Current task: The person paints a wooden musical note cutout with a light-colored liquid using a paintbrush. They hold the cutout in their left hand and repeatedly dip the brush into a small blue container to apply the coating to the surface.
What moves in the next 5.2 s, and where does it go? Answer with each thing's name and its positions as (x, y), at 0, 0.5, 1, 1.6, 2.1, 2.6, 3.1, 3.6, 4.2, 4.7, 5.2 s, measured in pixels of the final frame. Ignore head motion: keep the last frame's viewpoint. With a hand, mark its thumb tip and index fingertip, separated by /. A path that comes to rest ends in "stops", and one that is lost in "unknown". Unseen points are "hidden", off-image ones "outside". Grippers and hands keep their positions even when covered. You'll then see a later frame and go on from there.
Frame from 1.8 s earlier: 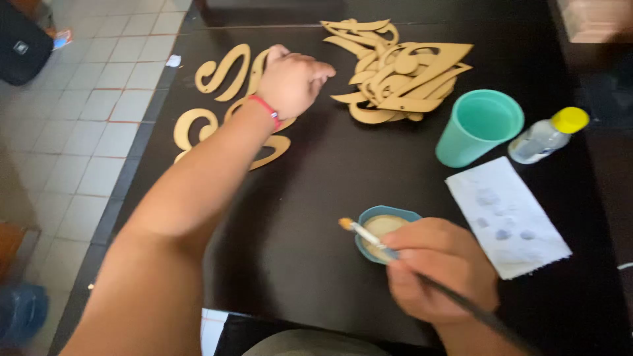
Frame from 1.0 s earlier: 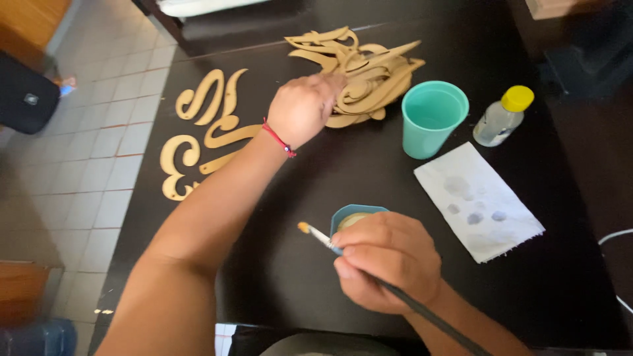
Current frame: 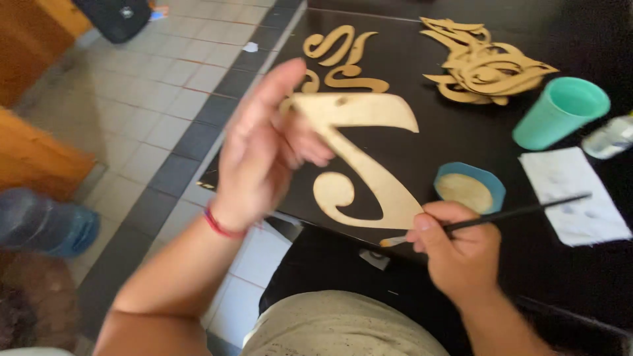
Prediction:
wooden musical note cutout: (362, 164) (370, 168) (356, 168) (362, 170) (376, 192) (343, 221) (347, 294) (371, 339) outside outside outside
black-handled paintbrush: (487, 219) (563, 250) (561, 196) (574, 188) (563, 202) (492, 234) (511, 346) outside outside outside outside
left hand: (264, 136)/(295, 69) (353, 219)/(366, 203) (344, 224)/(345, 201) (339, 229)/(350, 205) (353, 242)/(360, 221) (330, 255)/(337, 230) (309, 279)/(321, 253) (298, 301)/(315, 277) (300, 317)/(314, 294) (305, 316)/(321, 295) (311, 324)/(326, 301)
right hand: (422, 214)/(417, 221) (505, 218)/(499, 213) (506, 195)/(509, 194) (516, 190)/(525, 190) (566, 194)/(570, 204) (476, 231)/(483, 217) (470, 323)/(462, 318) outside outside outside outside

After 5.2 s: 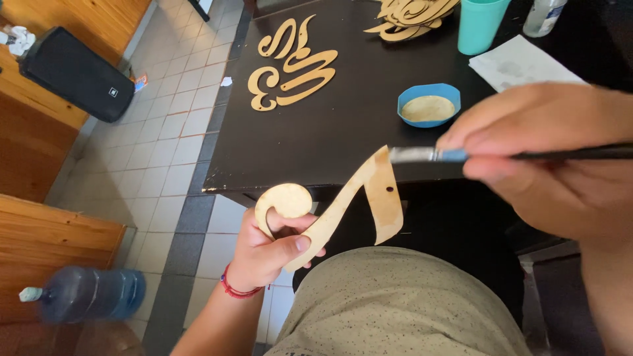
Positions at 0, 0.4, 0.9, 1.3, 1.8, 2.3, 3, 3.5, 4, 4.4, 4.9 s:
wooden musical note cutout: (343, 200) (341, 202) (340, 195) (330, 189) (326, 186) (320, 183) (313, 177) (317, 180) (316, 177) (316, 181) (332, 198)
black-handled paintbrush: (514, 155) (446, 255) (477, 233) (466, 254) (451, 271) (457, 186) (433, 270) (465, 241) (471, 215) (466, 245) (476, 194)
left hand: (310, 242)/(319, 222) (310, 242)/(320, 221) (306, 242)/(312, 222) (301, 238)/(306, 214) (299, 238)/(303, 214) (297, 235)/(307, 214) (293, 233)/(299, 209) (296, 233)/(304, 211) (296, 233)/(301, 212) (296, 234)/(301, 212) (301, 246)/(309, 223)
right hand: (473, 164)/(468, 143) (409, 260)/(417, 243) (440, 234)/(437, 212) (420, 249)/(420, 230) (417, 272)/(403, 258) (434, 185)/(431, 194) (408, 269)/(411, 260) (426, 243)/(429, 236) (428, 208)/(436, 215) (412, 231)/(410, 247) (438, 194)/(447, 199)

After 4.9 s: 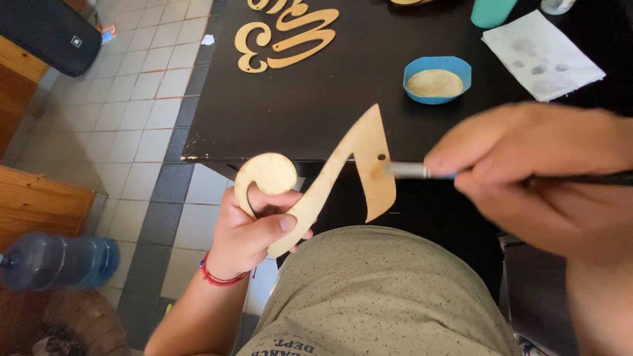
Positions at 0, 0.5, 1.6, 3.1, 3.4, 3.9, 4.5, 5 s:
wooden musical note cutout: (330, 172) (335, 185) (343, 197) (343, 187) stops
black-handled paintbrush: (509, 177) (514, 163) (514, 168) (494, 261) (535, 227) (492, 228) (497, 229) (508, 184)
left hand: (294, 223)/(303, 198) (294, 232)/(304, 211) (299, 234)/(311, 213) (301, 230)/(311, 208) stops
right hand: (463, 174)/(473, 181) (502, 162)/(525, 153) (498, 167)/(519, 160) (434, 240)/(476, 230) (550, 229)/(531, 242) (426, 226)/(438, 209) (435, 234)/(444, 219) (474, 185)/(503, 154)

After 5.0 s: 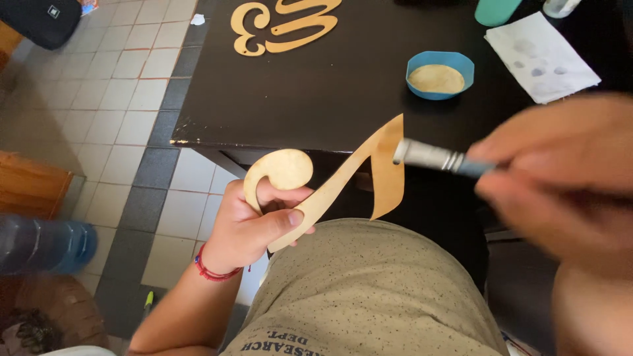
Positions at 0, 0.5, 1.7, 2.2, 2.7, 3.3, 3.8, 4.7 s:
wooden musical note cutout: (342, 176) (340, 172) (300, 142) (298, 147) (303, 138) (311, 142) (315, 139) (323, 151)
black-handled paintbrush: (524, 183) (515, 187) (513, 39) (505, 42) (544, 48) (528, 87) (436, 198) (440, 172)
left hand: (302, 217)/(311, 197) (303, 213)/(311, 193) (225, 168)/(276, 160) (218, 164)/(253, 164) (252, 175)/(259, 152) (273, 189)/(269, 149) (269, 183)/(268, 141) (266, 187)/(275, 152)
right hand: (486, 183)/(524, 152) (468, 160)/(502, 166) (481, 49)/(479, 51) (476, 51)/(480, 57) (539, 33)/(531, 45) (546, 75)/(542, 62) (379, 173)/(382, 162) (384, 138)/(381, 137)

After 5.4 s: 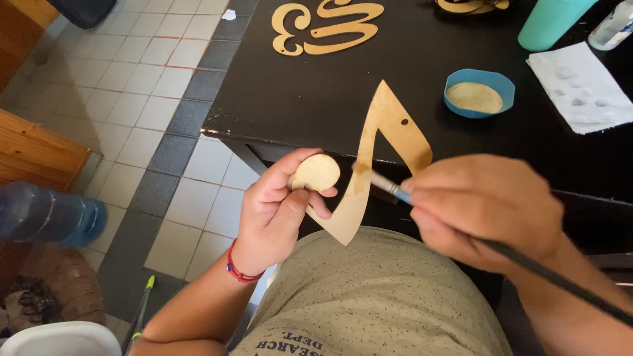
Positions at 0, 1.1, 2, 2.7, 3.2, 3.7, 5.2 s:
wooden musical note cutout: (364, 158) (361, 151) (332, 136) (321, 119) (325, 119) (348, 128) (354, 130)
black-handled paintbrush: (485, 241) (490, 228) outside (559, 69) (577, 68) (561, 137) (480, 189)
left hand: (303, 188)/(317, 154) (302, 183)/(313, 148) (291, 176)/(292, 133) (287, 170)/(294, 154) (288, 173)/(296, 145) (307, 173)/(316, 147) (303, 174)/(316, 150)
right hand: (411, 202)/(412, 201) (421, 194)/(419, 192) outside (516, 80)/(516, 87) (559, 60)/(555, 72) (568, 118)/(564, 135) (418, 172)/(423, 168)

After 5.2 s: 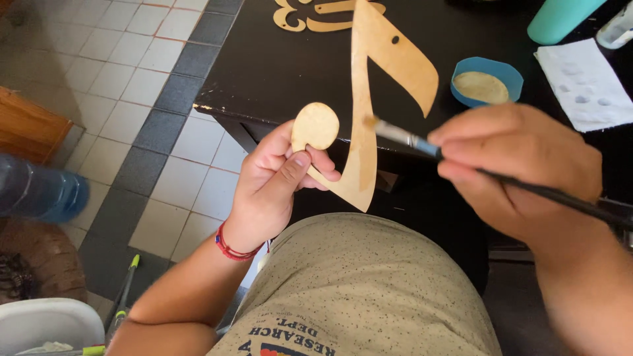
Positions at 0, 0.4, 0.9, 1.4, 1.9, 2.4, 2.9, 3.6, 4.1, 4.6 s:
wooden musical note cutout: (363, 111) (372, 114) (375, 123) (376, 119) (364, 111) (360, 108) (353, 108) (359, 112) (353, 110) (360, 116)
black-handled paintbrush: (500, 178) (505, 174) (521, 144) (503, 205) (487, 231) (475, 273) (467, 285) (478, 219) (454, 269) (479, 232)
left hand: (307, 155)/(321, 130) (310, 160)/(327, 136) (313, 164)/(331, 142) (313, 165)/(330, 142) (306, 158)/(321, 133) (304, 155)/(315, 127) (300, 149)/(312, 129) (302, 154)/(316, 131) stops
right hand: (433, 157)/(440, 153) (455, 151)/(448, 150) (469, 121)/(475, 111) (440, 175)/(446, 177) (416, 190)/(423, 188) (398, 243)/(399, 232) (401, 257)/(407, 248) (430, 199)/(426, 206) (401, 241)/(412, 228) (436, 227)/(439, 221)

